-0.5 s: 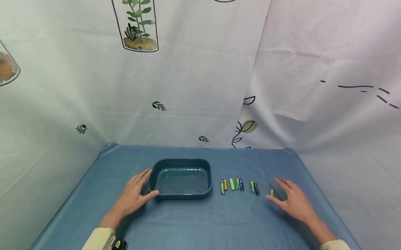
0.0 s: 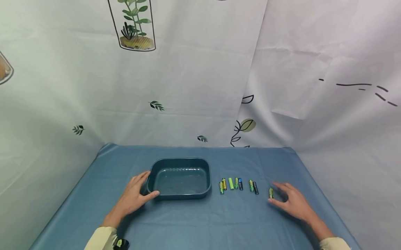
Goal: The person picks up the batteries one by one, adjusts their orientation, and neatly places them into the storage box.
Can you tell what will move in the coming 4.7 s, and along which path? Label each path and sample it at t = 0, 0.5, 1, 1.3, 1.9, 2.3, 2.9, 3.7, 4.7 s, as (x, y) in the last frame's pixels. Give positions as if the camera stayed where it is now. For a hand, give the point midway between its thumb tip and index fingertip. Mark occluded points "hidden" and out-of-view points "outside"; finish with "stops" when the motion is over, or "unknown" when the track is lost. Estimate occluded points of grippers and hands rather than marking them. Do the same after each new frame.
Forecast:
small green and yellow battery: (271, 194) (271, 194) (272, 194) (268, 187) (242, 170) (226, 162) (199, 160) (173, 164) (160, 172)
right hand: (269, 195) (269, 198) (270, 197) (266, 191) (240, 173) (223, 166) (196, 163) (169, 167) (155, 175)

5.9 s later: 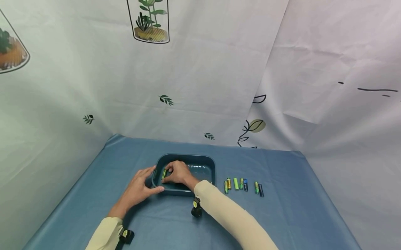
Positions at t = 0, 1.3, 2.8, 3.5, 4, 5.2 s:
dark blue battery: (261, 190) (261, 190) (261, 190) (263, 188) (258, 179) (213, 157)
right hand: (159, 177) (223, 164) (259, 190) (260, 192) (255, 183) (207, 159)

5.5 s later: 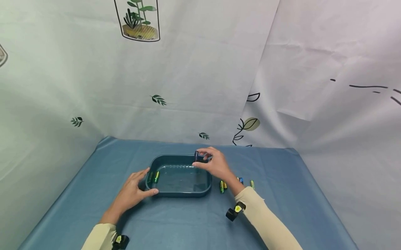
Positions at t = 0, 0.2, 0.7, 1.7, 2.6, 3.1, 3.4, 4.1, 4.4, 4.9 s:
dark blue battery: (196, 156) (190, 158) (176, 162) (164, 169) (161, 175) stops
right hand: (191, 159) (185, 160) (171, 165) (157, 173) (155, 179) (157, 173) (172, 167) (235, 165) (255, 174) (252, 184)

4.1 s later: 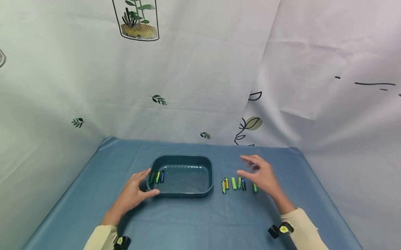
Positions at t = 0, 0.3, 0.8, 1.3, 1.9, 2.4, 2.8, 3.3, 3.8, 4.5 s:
green and yellow battery: (255, 188) (255, 188) (255, 188) (254, 186) (255, 186) (255, 181) (250, 175) (239, 170) (222, 166) (196, 158)
right hand: (236, 166) (257, 175) (254, 185) (252, 188) (253, 189) (253, 185) (248, 178) (236, 174) (220, 169) (192, 161)

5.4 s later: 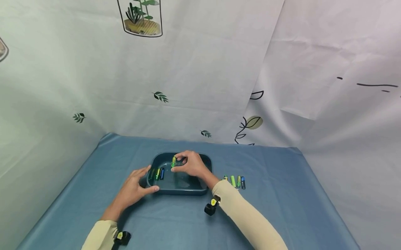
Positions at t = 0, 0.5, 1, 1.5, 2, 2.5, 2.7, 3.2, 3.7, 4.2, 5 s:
green and yellow battery: (174, 162) (169, 166) (166, 169) (166, 172) stops
right hand: (169, 165) (163, 170) (161, 172) (160, 174) (161, 174) (174, 162) (184, 161) (220, 162) (242, 175) (244, 181) (241, 185)

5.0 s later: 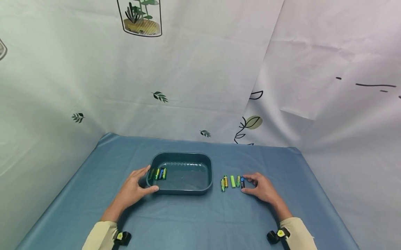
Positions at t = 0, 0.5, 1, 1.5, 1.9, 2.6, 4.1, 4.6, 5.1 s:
blue and black battery: (242, 183) (243, 181) (240, 172) (232, 164) (218, 159) (200, 157) (173, 162) (169, 164) (168, 167)
right hand: (241, 185) (242, 184) (238, 175) (230, 167) (216, 161) (197, 160) (169, 165) (164, 167) (163, 171)

